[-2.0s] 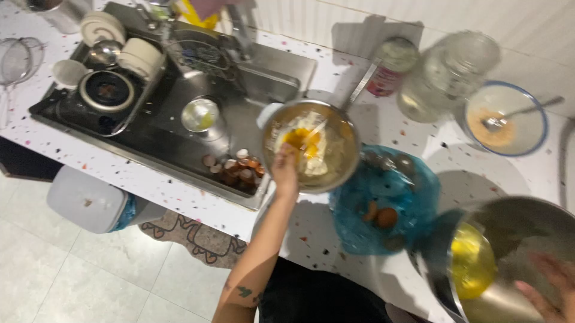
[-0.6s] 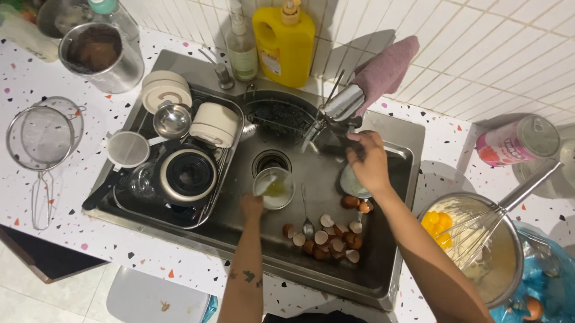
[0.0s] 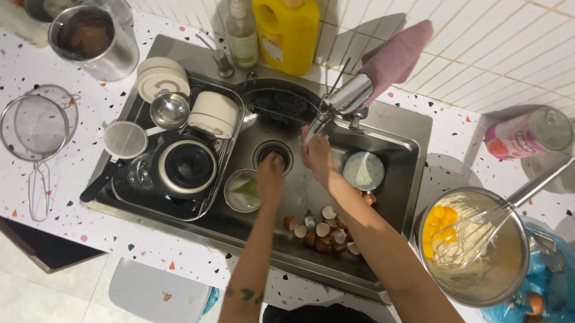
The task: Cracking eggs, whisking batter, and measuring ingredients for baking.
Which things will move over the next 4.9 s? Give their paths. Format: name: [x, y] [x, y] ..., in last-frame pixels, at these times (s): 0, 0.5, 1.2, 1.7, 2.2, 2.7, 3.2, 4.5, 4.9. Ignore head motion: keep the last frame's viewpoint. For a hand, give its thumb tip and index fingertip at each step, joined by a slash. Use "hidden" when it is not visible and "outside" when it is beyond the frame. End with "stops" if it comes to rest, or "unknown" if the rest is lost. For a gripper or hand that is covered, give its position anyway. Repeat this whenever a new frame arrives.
steel mixing bowl of batter: [473, 247] [473, 247] [473, 247] [473, 247] [473, 247] [473, 247] [473, 247] outside outside
steel hand whisk: [506, 207] [506, 207] [506, 207] [506, 207] [506, 207] [506, 207] [506, 207] [531, 291] outside
chrome faucet lever: [357, 120] [357, 120] [357, 120] [357, 120] [384, 167] [451, 128] stops
left hand: [278, 161]/[273, 155] [322, 160]/[330, 164] [356, 184]/[345, 163] [351, 184]/[346, 188] [342, 174]/[338, 175] [337, 221]/[331, 221] [304, 248]/[293, 250] [385, 252]/[376, 244] [408, 236]/[412, 223]
right hand: [310, 135]/[309, 153] [334, 167]/[322, 163] [346, 152]/[333, 164] [333, 172]/[337, 176] [383, 170]/[386, 168] [379, 183]/[387, 170] outside [501, 248]/[497, 236] [471, 283]/[482, 295]

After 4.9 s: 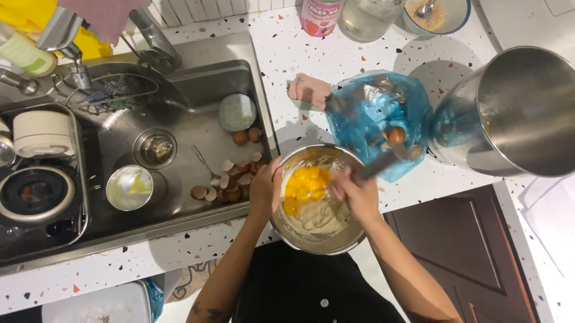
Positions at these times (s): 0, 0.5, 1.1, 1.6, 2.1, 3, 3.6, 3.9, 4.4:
steel mixing bowl of batter: [319, 199] [322, 194] [323, 195] [322, 200] [329, 198] [323, 197] [329, 195] [331, 201] [331, 191]
steel hand whisk: [355, 179] [371, 164] [382, 174] [381, 184] [394, 159] [360, 189] [384, 154] [381, 155] [375, 162]
right hand: [330, 180]/[344, 184] [377, 148]/[380, 158] [366, 154]/[370, 162] [363, 164]/[371, 172] [369, 138]/[377, 146] [345, 173]/[354, 181] [362, 139]/[370, 145] [359, 141]/[370, 148] [357, 150]/[365, 155]

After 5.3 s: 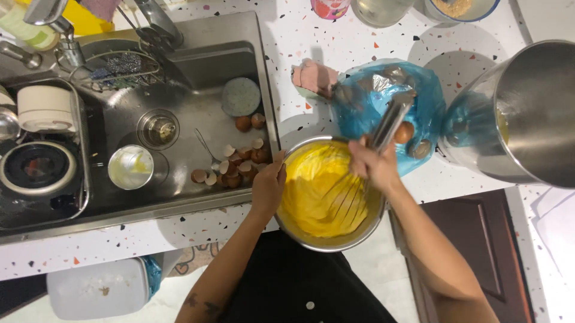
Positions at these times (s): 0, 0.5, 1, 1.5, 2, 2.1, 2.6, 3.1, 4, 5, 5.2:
steel hand whisk: [367, 161] [371, 150] [373, 163] [376, 165] [396, 146] [381, 161] [393, 149] [373, 160] [394, 138] [397, 142] [378, 173]
left hand: [285, 167]/[283, 149] [286, 165]/[283, 147] [288, 165]/[287, 148] [290, 161]/[289, 145] [292, 165]/[290, 148] [293, 161]/[292, 145] [294, 162]/[294, 143] [296, 159]/[296, 142] [301, 162]/[302, 144] [296, 162]/[295, 145] [294, 162]/[296, 147]
right hand: [352, 142]/[362, 150] [359, 138]/[366, 144] [364, 139]/[374, 151] [385, 149]/[389, 155] [388, 133]/[396, 145] [380, 146]/[386, 156] [384, 135]/[393, 146] [384, 145]/[388, 152] [387, 120]/[392, 134] [389, 125]/[393, 132] [385, 144]/[389, 152]

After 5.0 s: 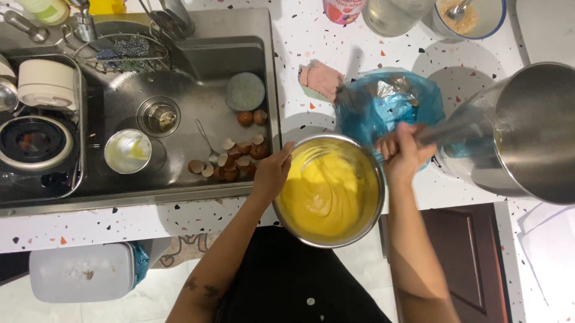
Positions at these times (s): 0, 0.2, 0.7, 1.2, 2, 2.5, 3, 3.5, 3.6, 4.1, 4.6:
steel mixing bowl of batter: [328, 190] [323, 196] [326, 194] [320, 190] [320, 183] [320, 181] [322, 179] [323, 182] [323, 181] [322, 164] [309, 173]
steel hand whisk: [395, 144] [373, 174] [389, 146] [362, 173] [372, 176] [382, 199] [367, 170] [420, 171] [411, 175] [381, 199] [376, 191]
left hand: [291, 157]/[291, 140] [289, 158]/[291, 142] [292, 160]/[294, 144] [284, 155]/[285, 139] [280, 153]/[279, 139] [279, 151]/[278, 137] [283, 150]/[283, 134] [282, 151]/[281, 136] [281, 151]/[281, 137] [278, 141]/[274, 128] [276, 145]/[271, 129]
right hand: [389, 127]/[392, 135] [382, 146]/[385, 154] [383, 125]/[386, 136] [369, 151]/[374, 159] [374, 154]/[377, 165] [392, 178]/[392, 194] [386, 157]/[380, 169] [429, 157]/[424, 164] [416, 160]/[412, 167] [399, 194]/[395, 189] [489, 205]/[479, 201]

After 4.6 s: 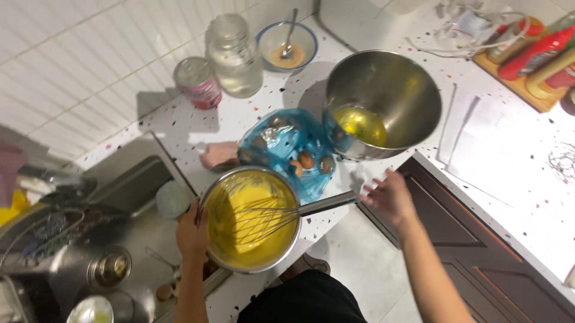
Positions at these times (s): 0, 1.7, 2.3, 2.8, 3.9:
steel mixing bowl of batter: [249, 219] [285, 181] hidden hidden hidden
large steel mixer bowl with egg whites: [382, 104] outside outside outside outside
left hand: [205, 210]/[196, 199] [308, 225]/[307, 212] outside outside outside
right hand: [388, 171]/[387, 171] outside outside outside outside

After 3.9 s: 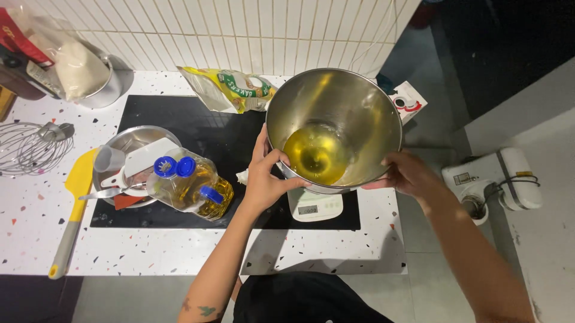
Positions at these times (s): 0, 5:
left hand: [307, 183]/[286, 166] outside
right hand: [383, 159]/[373, 157] outside

